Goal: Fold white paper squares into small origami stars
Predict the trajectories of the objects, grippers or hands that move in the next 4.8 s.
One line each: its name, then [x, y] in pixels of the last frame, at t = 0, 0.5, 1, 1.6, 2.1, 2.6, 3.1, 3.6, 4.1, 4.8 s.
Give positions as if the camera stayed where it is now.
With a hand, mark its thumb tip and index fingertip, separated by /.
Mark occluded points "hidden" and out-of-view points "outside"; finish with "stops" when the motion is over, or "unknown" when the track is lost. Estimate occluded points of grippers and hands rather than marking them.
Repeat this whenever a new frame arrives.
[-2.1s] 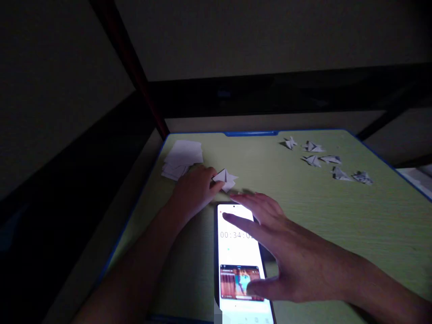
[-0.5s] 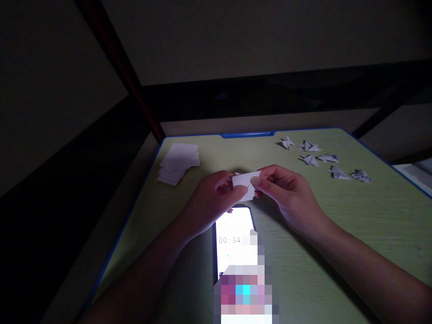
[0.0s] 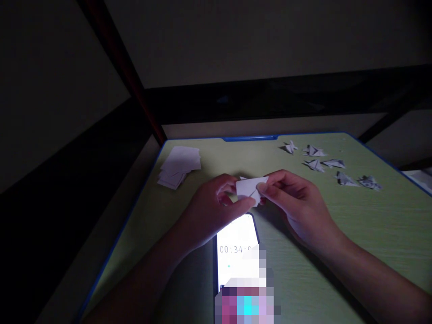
partly folded white origami paper: [250, 191] [244, 185] [247, 185] [250, 188] [244, 189] [247, 197] stops
left hand: [251, 202]/[246, 193] [244, 193]/[242, 189] [247, 186]/[241, 182] [240, 181]/[238, 188] [237, 178]/[235, 182] [243, 189]/[243, 187] [239, 195]/[239, 192] [243, 195]/[239, 195] stops
right hand: [259, 187]/[262, 191] [253, 191]/[252, 188] [248, 193]/[249, 199] [245, 191]/[243, 200] [247, 194]/[248, 205] [256, 186]/[257, 193] [250, 188]/[253, 189] [255, 187]/[254, 193] [254, 192]/[256, 192] [255, 193]/[252, 195]

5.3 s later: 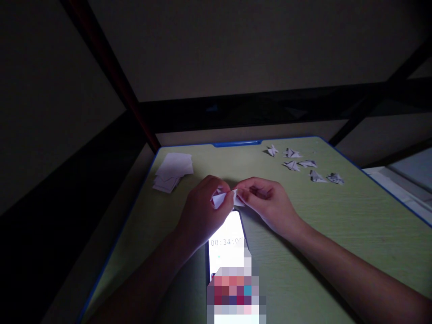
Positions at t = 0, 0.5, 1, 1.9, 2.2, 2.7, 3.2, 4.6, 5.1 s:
partly folded white origami paper: [231, 198] [232, 198] [234, 198] [236, 201] [234, 199] [237, 201] [239, 203] [236, 199] [238, 197]
left hand: [229, 194]/[228, 195] [229, 194]/[228, 196] [230, 192]/[230, 196] [232, 190]/[236, 198] [228, 184]/[233, 197] [239, 191]/[238, 195] [241, 197]/[239, 198] [239, 196]/[234, 196] [237, 195]/[237, 202]
right hand: [237, 193]/[234, 193] [236, 193]/[235, 194] [237, 191]/[237, 194] [244, 192]/[243, 192] [244, 191]/[243, 192] [245, 189]/[242, 190] [243, 192]/[243, 192] [238, 189]/[240, 191] [241, 185]/[242, 189]

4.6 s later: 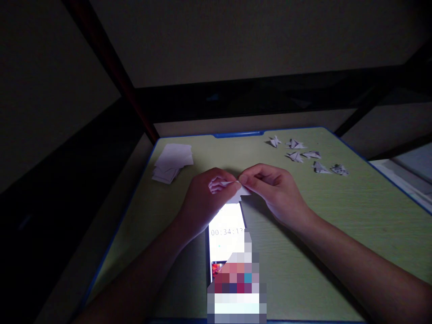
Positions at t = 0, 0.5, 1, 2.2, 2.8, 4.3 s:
partly folded white origami paper: [237, 190] [238, 188] [236, 186] [238, 181] [237, 185] [240, 181]
left hand: [240, 187]/[234, 187] [238, 186]/[237, 193] [233, 179]/[233, 193] [235, 182]/[235, 189] [236, 187]/[234, 192] [233, 183]/[234, 188]
right hand: [239, 180]/[241, 182] [242, 175]/[243, 180] [242, 172]/[241, 176] [244, 170]/[243, 176] [240, 175]/[240, 179] [242, 175]/[247, 185]

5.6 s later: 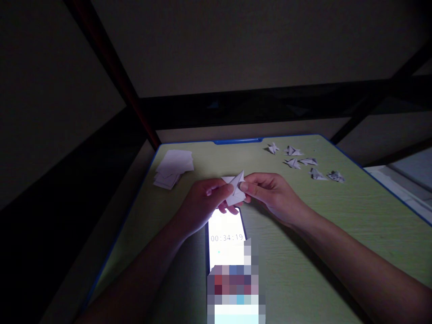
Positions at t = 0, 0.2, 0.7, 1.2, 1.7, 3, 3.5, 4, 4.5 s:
partly folded white origami paper: [235, 189] [235, 188] [237, 191] [236, 195] [237, 195] [238, 191] [239, 190] [238, 193] [240, 198]
left hand: [237, 186]/[238, 199] [239, 190]/[235, 200] [240, 194]/[240, 198] [237, 193]/[236, 194] [237, 193]/[235, 197] [233, 193]/[233, 201] [240, 191]/[236, 197] [238, 193]/[236, 197] [240, 196]/[236, 209]
right hand: [239, 186]/[246, 198] [239, 187]/[241, 194] [240, 182]/[241, 182] [238, 189]/[237, 185] [235, 190]/[239, 191] stops

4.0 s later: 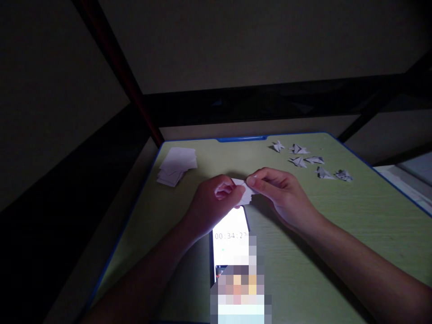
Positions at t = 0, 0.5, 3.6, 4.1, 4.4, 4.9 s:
partly folded white origami paper: [243, 192] [245, 197] [245, 185] stops
left hand: [243, 192]/[240, 196] [245, 195]/[241, 208] unknown

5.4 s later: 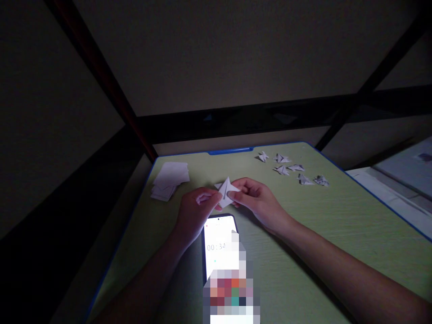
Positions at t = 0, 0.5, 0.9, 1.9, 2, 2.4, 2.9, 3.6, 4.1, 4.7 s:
partly folded white origami paper: [227, 193] [226, 200] [223, 200] [223, 193] [224, 192] [222, 189] [227, 186] [227, 187] [232, 192] [230, 202]
left hand: [223, 195]/[221, 199] [225, 196]/[224, 194] [222, 194]/[220, 198] [213, 184]/[218, 192] [218, 189]/[219, 201] [221, 192]/[220, 200] [216, 189]/[220, 198] [223, 199]/[226, 202] [219, 199]/[223, 195] [208, 196]/[219, 193]
right hand: [228, 193]/[230, 191] [224, 207]/[228, 201] [224, 203]/[230, 204] [226, 198]/[230, 203] [227, 196]/[231, 201] [234, 184]/[233, 193] [231, 192]/[234, 198] [231, 193]/[229, 194] [238, 196]/[230, 194] [243, 200]/[228, 192]

